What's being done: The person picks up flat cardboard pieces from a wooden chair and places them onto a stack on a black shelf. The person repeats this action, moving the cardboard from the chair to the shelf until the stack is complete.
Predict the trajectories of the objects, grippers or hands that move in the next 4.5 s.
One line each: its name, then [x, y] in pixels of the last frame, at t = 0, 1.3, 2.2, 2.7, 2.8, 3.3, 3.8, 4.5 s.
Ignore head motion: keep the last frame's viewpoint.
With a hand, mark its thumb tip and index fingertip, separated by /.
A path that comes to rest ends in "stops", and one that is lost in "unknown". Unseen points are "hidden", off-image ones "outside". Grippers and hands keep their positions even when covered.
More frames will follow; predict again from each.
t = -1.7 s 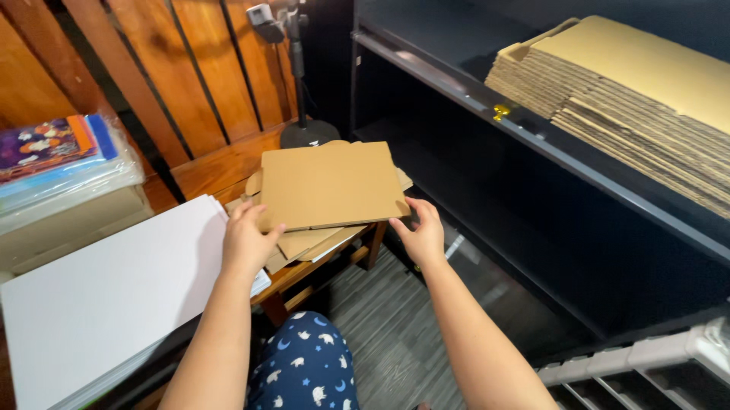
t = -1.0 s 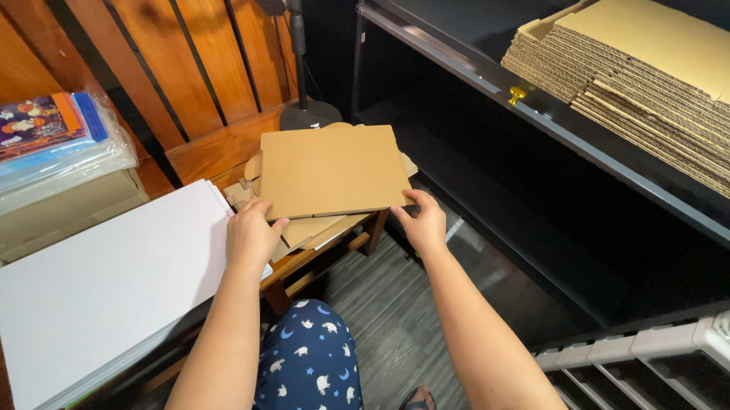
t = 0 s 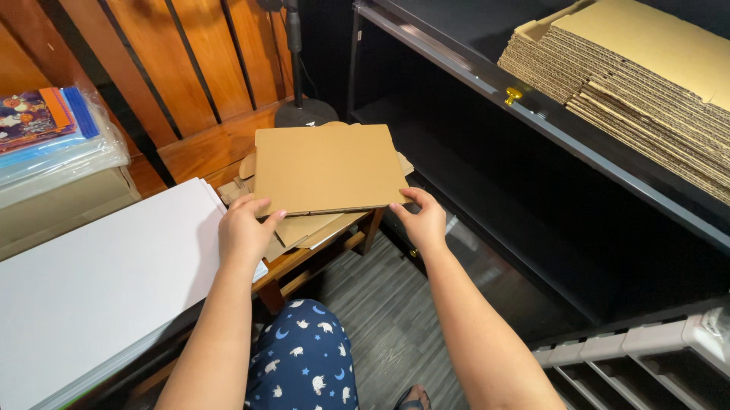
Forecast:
flat brown cardboard piece: [327, 169] [362, 104] outside [718, 5] [719, 16] [703, 48] stops
left hand: [282, 215]/[265, 203] [292, 168]/[278, 152] [498, 30]/[494, 11] [597, 10]/outside [602, 14]/outside [597, 31]/[603, 14] [589, 39]/[594, 25] [582, 43]/[587, 25]
right hand: [389, 207]/[401, 191] [458, 151]/[474, 136] outside outside outside outside outside outside

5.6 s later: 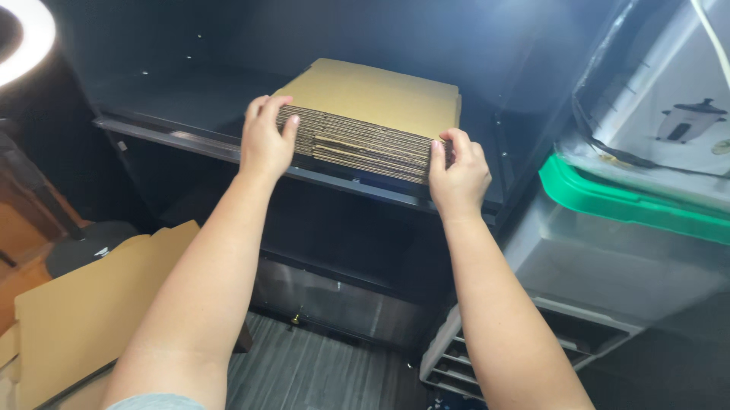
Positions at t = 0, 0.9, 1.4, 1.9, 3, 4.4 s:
flat brown cardboard piece: [97, 307] [97, 307] [44, 332] [9, 346] [12, 344] outside
left hand: [294, 120]/[288, 99] [112, 319]/[87, 308] [74, 392]/[32, 376] [73, 393]/[22, 382] [69, 393]/[32, 385] [43, 383]/[10, 372]
right hand: [436, 143]/[443, 137] [391, 175]/[395, 171] [248, 257]/[244, 243] [208, 309]/[223, 272] [211, 311]/[226, 274] [208, 283]/[223, 255]

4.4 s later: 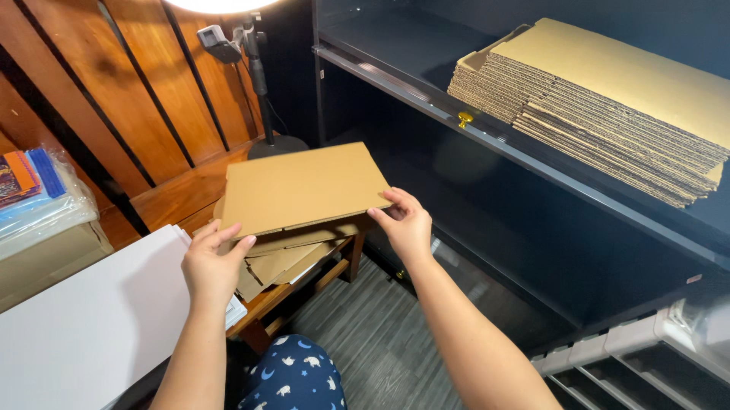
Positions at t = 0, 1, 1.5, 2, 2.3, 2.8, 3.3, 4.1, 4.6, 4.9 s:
flat brown cardboard piece: [303, 188] [413, 67] [576, 37] [639, 49] [637, 52] [634, 63] stops
left hand: [252, 241]/[236, 224] [318, 141]/[300, 118] [465, 67]/[455, 48] [523, 52]/[526, 37] [522, 52]/[526, 38] [524, 58]/[526, 48] [524, 62]/[526, 48] [521, 70]/[523, 50] [520, 70]/[523, 54] [527, 77]/[523, 51]
right hand: [369, 211]/[386, 191] [517, 123]/[555, 92] [669, 105]/[710, 93] [713, 111]/outside [697, 121]/[718, 125] [693, 126]/[713, 127] [699, 128]/[720, 129] [702, 136]/[719, 138] [705, 140]/[716, 139] [699, 136]/[720, 137]

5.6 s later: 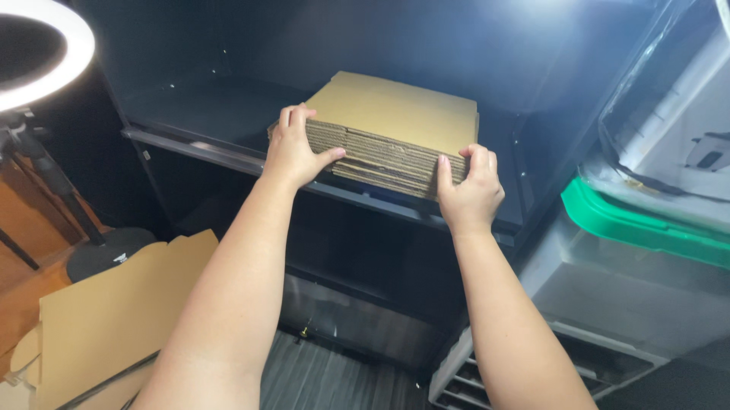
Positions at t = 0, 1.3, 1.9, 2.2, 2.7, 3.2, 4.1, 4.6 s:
left hand: [341, 157]/[313, 117] [339, 155]/[311, 119] [340, 156]/[311, 119] [341, 156]/[311, 120] [340, 157]/[312, 120] [341, 157]/[311, 118] [229, 268]/[208, 266] [210, 269]/[217, 282]

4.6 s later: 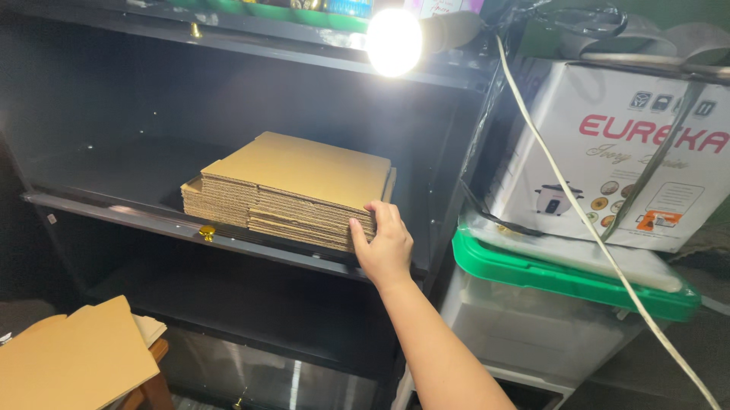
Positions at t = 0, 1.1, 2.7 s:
left hand: [104, 338]/[109, 353] [148, 346]/[129, 326] outside

